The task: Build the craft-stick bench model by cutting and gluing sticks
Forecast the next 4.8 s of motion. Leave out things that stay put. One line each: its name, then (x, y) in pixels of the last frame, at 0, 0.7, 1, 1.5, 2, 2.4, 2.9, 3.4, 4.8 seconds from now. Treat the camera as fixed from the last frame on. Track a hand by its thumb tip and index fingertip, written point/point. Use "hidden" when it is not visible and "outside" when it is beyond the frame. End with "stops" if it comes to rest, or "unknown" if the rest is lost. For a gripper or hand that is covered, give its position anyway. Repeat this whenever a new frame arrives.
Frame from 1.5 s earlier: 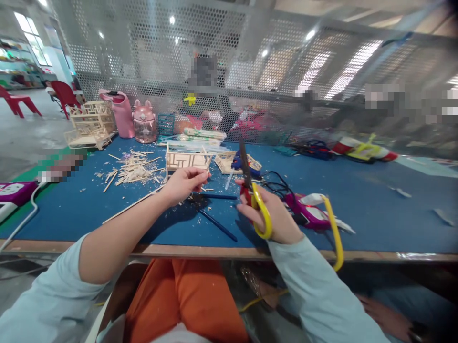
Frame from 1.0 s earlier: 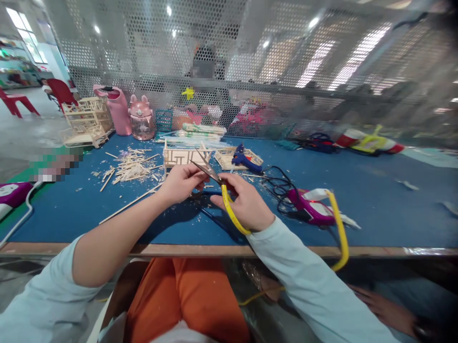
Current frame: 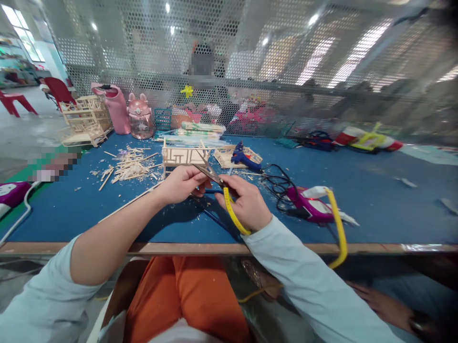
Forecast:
scissors with red and yellow handles: (225, 189) (227, 189) (264, 193) (261, 199) (265, 202) (270, 206) (270, 206) (255, 206) (226, 182)
short wooden stick: (207, 175) (216, 178) (199, 169) (202, 172) (211, 181) (211, 177) (209, 173) (204, 167) (204, 172)
left hand: (215, 174)/(212, 187) (214, 179)/(213, 191) (198, 173)/(203, 175) (201, 175)/(202, 180) (209, 183)/(211, 185) (207, 180)/(210, 182) (211, 177)/(211, 174) (206, 174)/(204, 169) (206, 174)/(208, 172)
right hand: (216, 194)/(213, 180) (218, 193)/(209, 181) (247, 203)/(258, 187) (260, 199)/(260, 201) (214, 179)/(212, 181) (211, 177)/(212, 182) (205, 174)/(206, 176) (264, 215)/(256, 200) (230, 197)/(218, 173)

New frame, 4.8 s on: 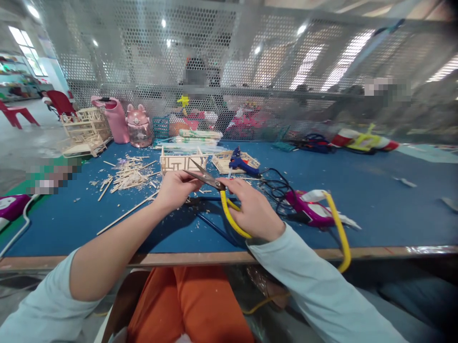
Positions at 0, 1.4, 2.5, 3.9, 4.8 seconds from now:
scissors with red and yellow handles: (223, 190) (255, 204) (281, 210) stops
short wooden stick: (201, 179) (202, 180) (194, 166) (239, 152) (197, 161)
left hand: (203, 182)/(206, 179) (200, 182)/(188, 179) (168, 158)/(174, 140) (190, 164)/(202, 152) (191, 163)/(202, 151)
right hand: (229, 204)/(215, 180) (253, 203)/(251, 201) (194, 165)/(191, 166) (237, 156)/(237, 147) (195, 168)/(193, 165)

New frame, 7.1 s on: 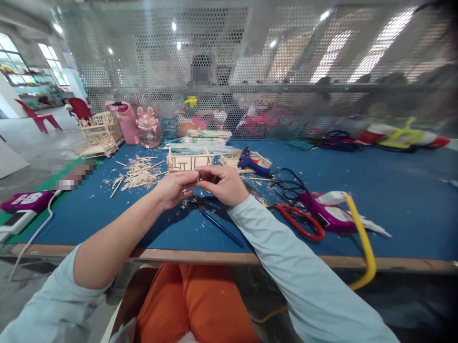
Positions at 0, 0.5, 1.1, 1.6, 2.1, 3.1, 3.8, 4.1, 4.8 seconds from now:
scissors with red and yellow handles: (279, 212) (279, 212) (279, 212) (279, 212) (279, 212) (279, 212) (265, 209) (268, 212) (232, 202)
short wooden stick: (198, 177) (198, 179) (196, 173) (193, 170) (195, 172) (198, 183) (204, 181) (206, 181) (208, 189)
left hand: (201, 174)/(197, 175) (203, 181)/(195, 156) (199, 169)/(193, 167) (197, 168)/(191, 166) (197, 167)/(193, 167) (195, 189)/(202, 186) (206, 182)/(203, 182) (206, 184)/(205, 185) (214, 191)/(211, 194)
right hand: (195, 183)/(191, 173) (193, 185)/(188, 177) (193, 179)/(196, 183) (194, 173)/(195, 180) (197, 173)/(195, 181) (200, 187)/(200, 193) (260, 193)/(267, 201) (271, 214)/(268, 207) (240, 210)/(221, 189)

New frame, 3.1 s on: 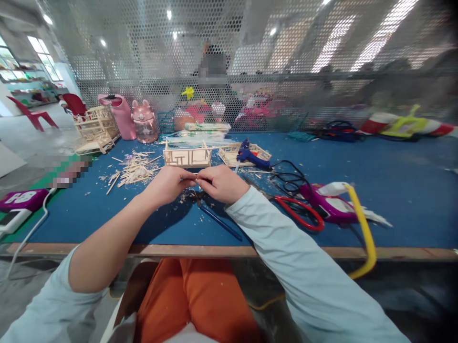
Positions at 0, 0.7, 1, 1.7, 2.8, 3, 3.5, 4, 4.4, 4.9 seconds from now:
scissors with red and yellow handles: (279, 203) (264, 201) (268, 205) (229, 195) (229, 194) (238, 188) (227, 191) (229, 196) (265, 183) (276, 207)
short wooden stick: (196, 177) (202, 174) (204, 175) (206, 182) (210, 187) (209, 180) (211, 185) (207, 187) (211, 181) (211, 186)
left hand: (194, 183)/(200, 180) (204, 175)/(201, 175) (204, 177)/(203, 179) (212, 184)/(209, 187) (217, 191)/(216, 190) (215, 183)/(213, 186) (217, 190)/(216, 188) (217, 192)/(218, 192) (215, 182)/(214, 186) (214, 185)/(213, 188)
right hand: (198, 181)/(199, 187) (260, 185)/(267, 194) (271, 207)/(269, 200) (239, 203)/(220, 183) (224, 202)/(227, 188) (229, 196)/(232, 196) (226, 199)/(225, 182) (233, 197)/(231, 197) (250, 188)/(264, 187) (279, 207)/(296, 221)

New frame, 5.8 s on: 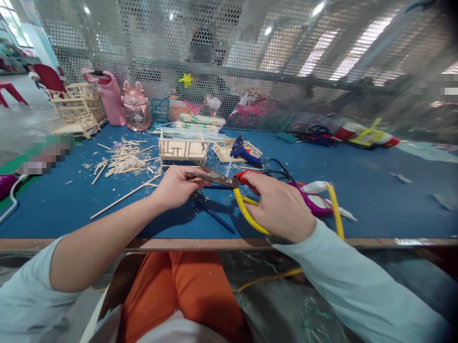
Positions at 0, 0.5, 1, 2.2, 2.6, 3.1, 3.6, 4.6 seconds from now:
scissors with red and yellow handles: (239, 187) (240, 187) (241, 188) (244, 193) (244, 193) (248, 192) (274, 206) hidden
short wooden stick: (205, 178) (205, 180) (209, 184) (209, 190) (208, 189) (216, 188) (198, 178) (201, 169)
left hand: (208, 185)/(213, 184) (208, 185)/(215, 184) (212, 189)/(216, 188) (222, 195)/(218, 199) (216, 197)/(218, 202) (219, 191)/(216, 193) (199, 178)/(197, 181) (199, 173)/(197, 171)
right hand: (241, 195)/(239, 186) (245, 198)/(241, 188) (241, 197)/(235, 181) (241, 200)/(234, 183) (242, 198)/(239, 186) (245, 198)/(245, 193) (273, 210)/(289, 224) (199, 172)/(206, 175)

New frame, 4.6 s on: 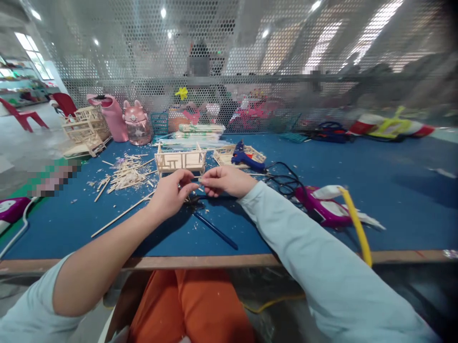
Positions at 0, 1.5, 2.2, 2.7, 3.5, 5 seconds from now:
short wooden stick: (198, 180) (196, 175) (193, 161) (192, 157) (195, 157) (178, 171)
blue-handled nippers: (207, 212) (199, 209) stops
left hand: (195, 184)/(194, 182) (197, 172)/(194, 173) (173, 149)/(173, 124) (185, 163)/(201, 147) (191, 161)/(201, 147) (179, 169)/(181, 175)
right hand: (195, 183)/(203, 186) (218, 191)/(221, 193) (192, 161)/(191, 163) stops

